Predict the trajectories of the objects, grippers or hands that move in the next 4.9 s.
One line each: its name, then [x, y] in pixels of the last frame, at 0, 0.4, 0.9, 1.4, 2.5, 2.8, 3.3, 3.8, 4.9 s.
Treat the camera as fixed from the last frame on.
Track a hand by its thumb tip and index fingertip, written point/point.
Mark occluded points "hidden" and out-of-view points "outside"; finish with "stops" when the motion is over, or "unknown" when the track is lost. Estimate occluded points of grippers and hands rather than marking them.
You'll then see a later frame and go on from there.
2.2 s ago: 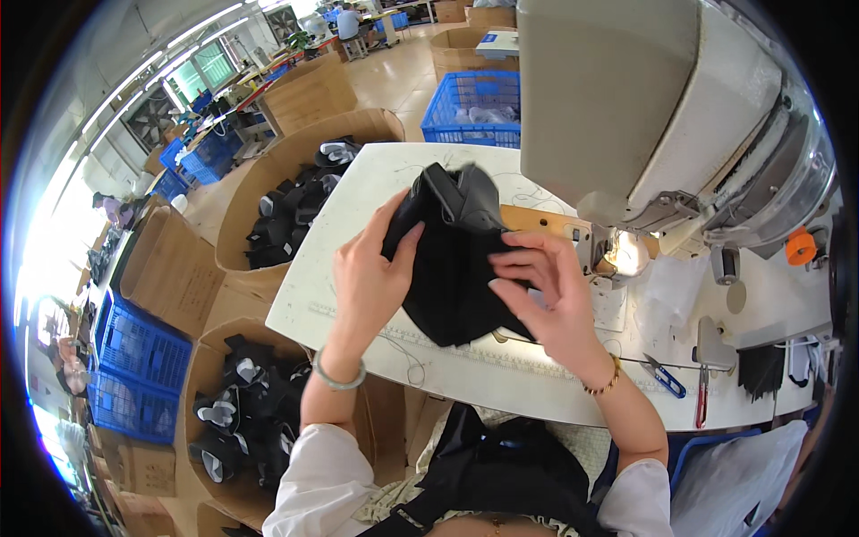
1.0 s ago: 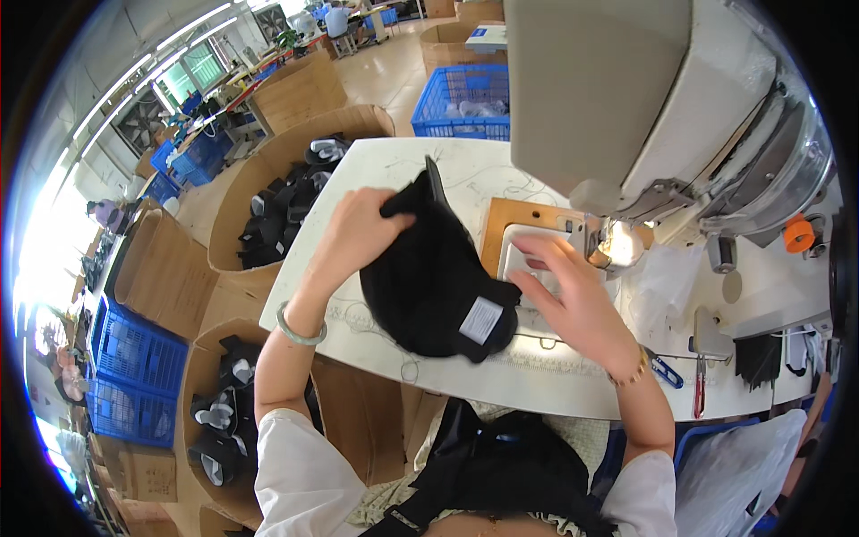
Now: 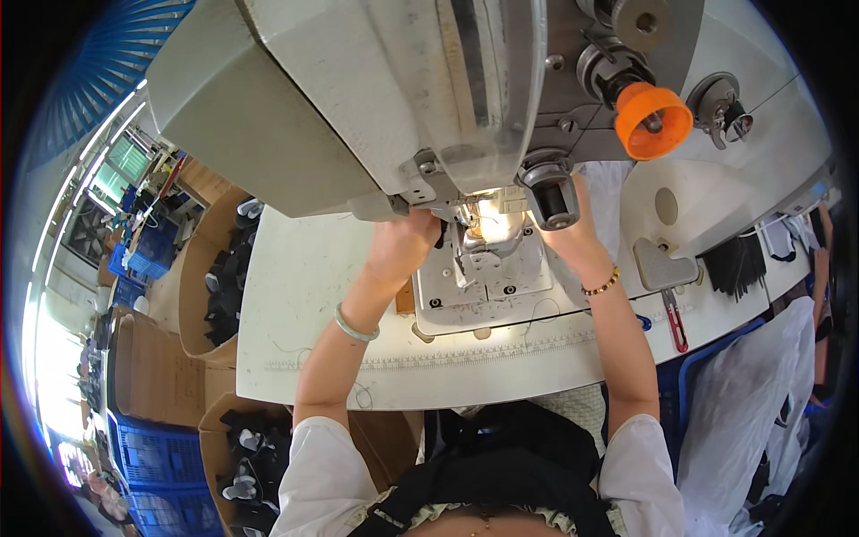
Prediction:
black and grey shoe upper with white label: [439, 234] [443, 233] [452, 228] [454, 233] [469, 257] [470, 256] [475, 261] [471, 259] [471, 252]
left hand: [432, 213]/[431, 209] [431, 216]/[434, 200] [425, 221]/[433, 211] [421, 247]/[434, 216] [427, 260]/[443, 229] [424, 265]/[445, 229] [432, 274]/[445, 237] [425, 272]/[444, 232] [427, 265]/[441, 231]
right hand: [522, 194]/[531, 184] [516, 220]/[509, 200] [527, 223]/[509, 212] [531, 235]/[508, 222] [544, 256]/[503, 256] [544, 259]/[499, 248] [525, 267]/[506, 245] [537, 266]/[497, 248] [534, 265]/[533, 259]

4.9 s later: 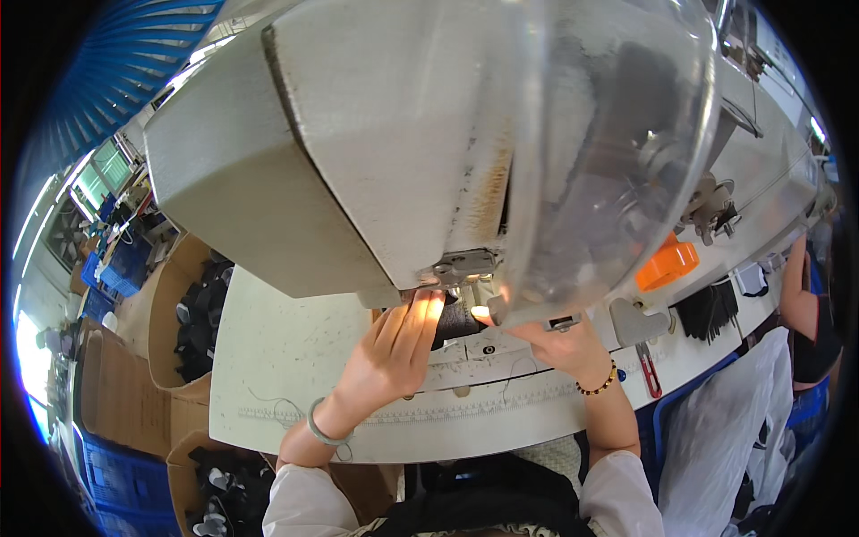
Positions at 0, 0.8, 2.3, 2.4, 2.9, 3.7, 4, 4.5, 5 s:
black and grey shoe upper with white label: [456, 318] [447, 316] [428, 305] [423, 303] hidden hidden [415, 291] [435, 292] [439, 299]
left hand: [412, 329]/[429, 298] [406, 318]/[424, 294] [408, 294]/[413, 284] [398, 285]/[403, 278] [404, 259]/[399, 244] [407, 268]/[406, 249] [405, 277]/[418, 263] [408, 300]/[417, 289] [426, 300]/[432, 290]
right hand: [516, 330]/[516, 325] [528, 320]/[502, 304] [514, 284]/[516, 249] [505, 270]/[518, 224] [471, 228]/[473, 230] [500, 254]/[504, 253] [499, 269]/[504, 268] [499, 269]/[499, 263] [516, 285]/[508, 275]

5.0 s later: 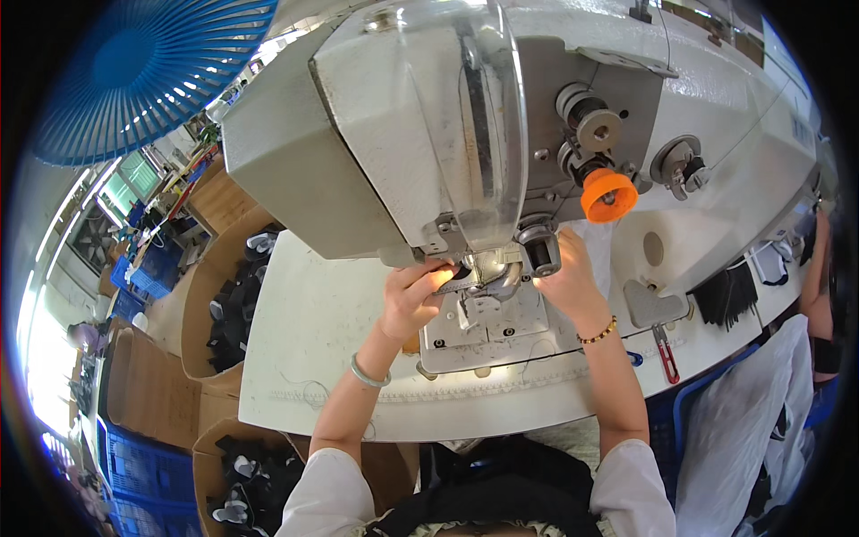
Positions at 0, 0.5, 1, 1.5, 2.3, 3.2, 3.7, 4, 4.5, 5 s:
black and grey shoe upper with white label: [459, 279] [476, 284] [482, 293] [482, 293] [483, 296] [475, 299] [476, 286] [471, 290] [461, 286] [453, 281]
left hand: [448, 282]/[452, 270] [441, 291]/[455, 283] [443, 299]/[461, 289] [447, 299]/[462, 289] [453, 297]/[462, 296] [451, 299]/[463, 295] [442, 292]/[459, 283] [446, 298]/[461, 288] [442, 292]/[460, 284] [444, 285]/[464, 280]
right hand: [530, 267]/[522, 255] [527, 277]/[523, 267] [534, 281]/[535, 275] [530, 283]/[513, 262] [536, 283]/[534, 278] [535, 281]/[530, 279] [532, 283]/[533, 277] [518, 306]/[527, 294] [520, 291]/[529, 282] [522, 288]/[522, 280]

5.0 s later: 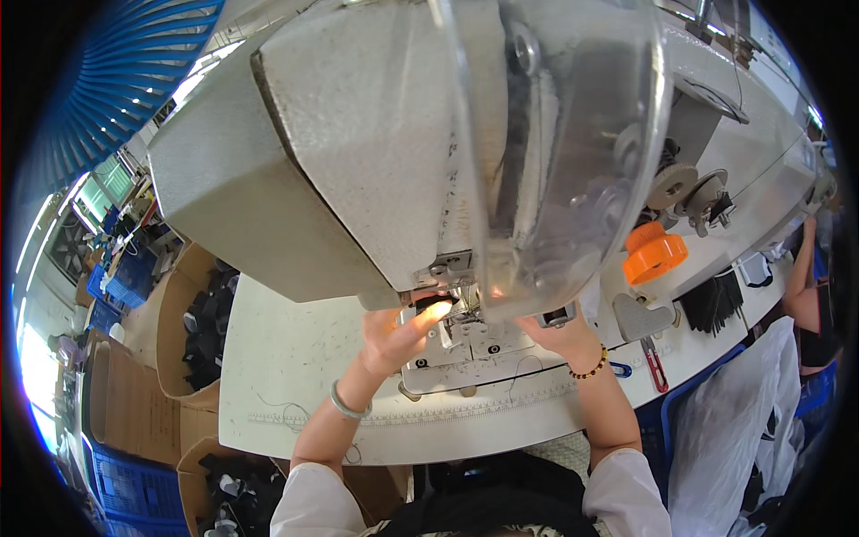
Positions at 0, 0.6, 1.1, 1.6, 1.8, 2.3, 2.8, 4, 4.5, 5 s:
black and grey shoe upper with white label: [436, 303] [456, 291] [454, 288] [451, 285] [449, 286] [426, 286] [303, 339] [435, 458] stops
blue thread snips: [619, 369] [619, 369] [619, 369] [619, 369] [619, 369] [619, 369] [615, 369] [470, 386] [481, 384] [474, 386]
left hand: [426, 307]/[449, 303] [423, 298]/[435, 290] [422, 300]/[436, 289] [424, 298]/[436, 287] [424, 297]/[433, 285] [421, 283]/[418, 268] [235, 309]/[228, 291] [423, 379]/[424, 374] [423, 377]/[432, 366] [414, 359]/[429, 353]
right hand: [510, 308]/[511, 302] [498, 302]/[490, 274] [497, 300]/[496, 293] [496, 299]/[496, 295] [495, 298]/[491, 268] [493, 291]/[497, 279] [587, 392]/[582, 374] [478, 391]/[469, 362] [487, 390]/[481, 357] [461, 392]/[468, 367]

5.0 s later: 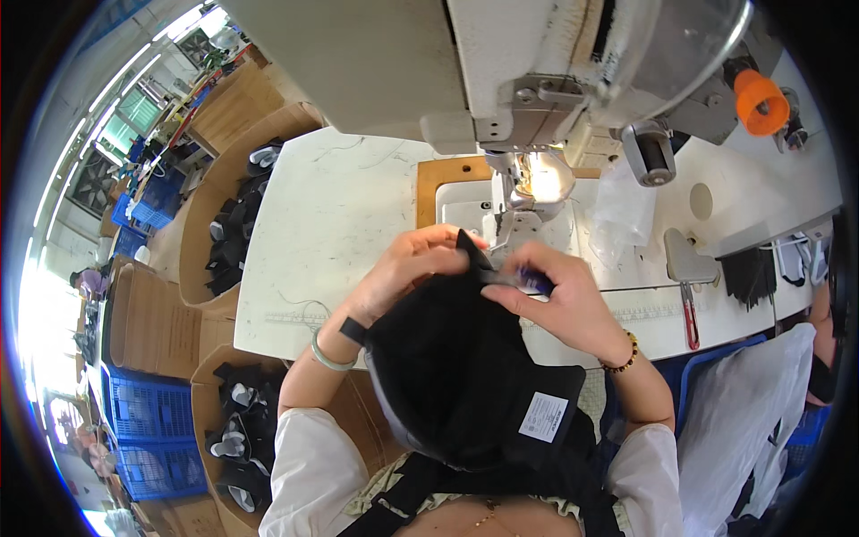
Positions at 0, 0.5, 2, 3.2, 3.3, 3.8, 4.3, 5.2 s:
black and grey shoe upper with white label: [463, 369] [469, 364] [458, 343] [293, 466] [295, 469] [301, 459] [301, 459] hidden
blue thread snips: [526, 279] [495, 277] [483, 226] [611, 279] [611, 281] [615, 281] stops
black and grey shoe upper with white label: [244, 490] [244, 490] [244, 490] [244, 490] [244, 490] [244, 490] [263, 490] [395, 296]
left hand: [457, 249]/[473, 247] [424, 308]/[421, 280] [401, 270]/[417, 262] [318, 436]/[321, 438] [321, 448]/[325, 449] [256, 489]/[250, 492] [265, 472]/[267, 476] [336, 251]/[348, 254]
right hand: [503, 294]/[514, 267] [500, 310]/[495, 291] [485, 254]/[491, 218] [587, 273]/[606, 257] [590, 273]/[613, 257] [519, 311]/[518, 293] [498, 325]/[495, 316] [454, 291]/[471, 224]

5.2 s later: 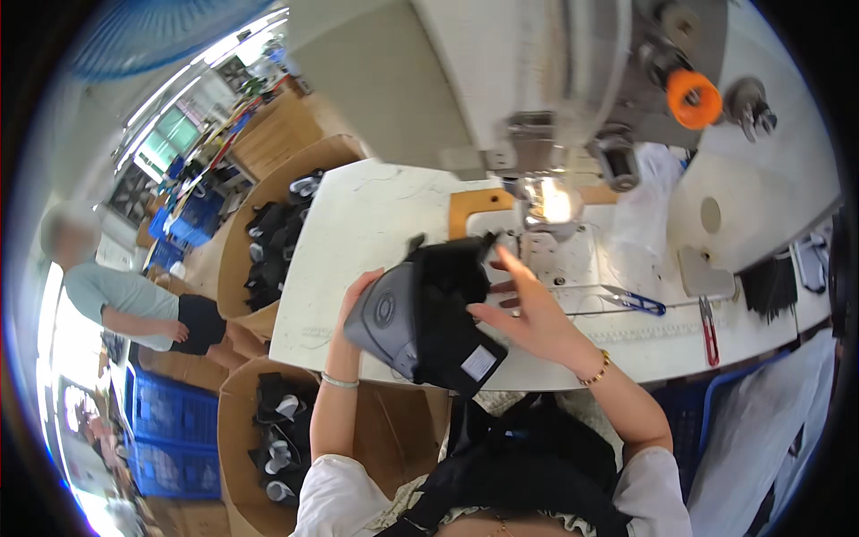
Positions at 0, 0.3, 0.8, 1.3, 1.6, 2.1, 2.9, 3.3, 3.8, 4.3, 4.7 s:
black and grey shoe upper with white label: [427, 315] [435, 321] [501, 367] [522, 383] [534, 371] [536, 387] [528, 389] [529, 387] [411, 198] [459, 204] [497, 211]
left hand: [374, 273]/[385, 277] [370, 237]/[375, 231] [435, 332]/[458, 285] [510, 309]/[507, 293] [512, 315]/[506, 295] [512, 301]/[496, 300] [522, 321]/[511, 315] [506, 339]/[503, 327] [387, 153]/[379, 140] [502, 168]/[511, 149] [493, 184]/[507, 159]
right hand: [480, 309]/[497, 249] [476, 290]/[482, 253] [536, 314]/[518, 282] [528, 315]/[534, 281] [561, 306]/[560, 307] [550, 328]/[552, 299] [549, 329]/[552, 295] [539, 332]/[537, 303] [621, 197]/[618, 176] [545, 171]/[561, 136] [579, 183]/[574, 151]

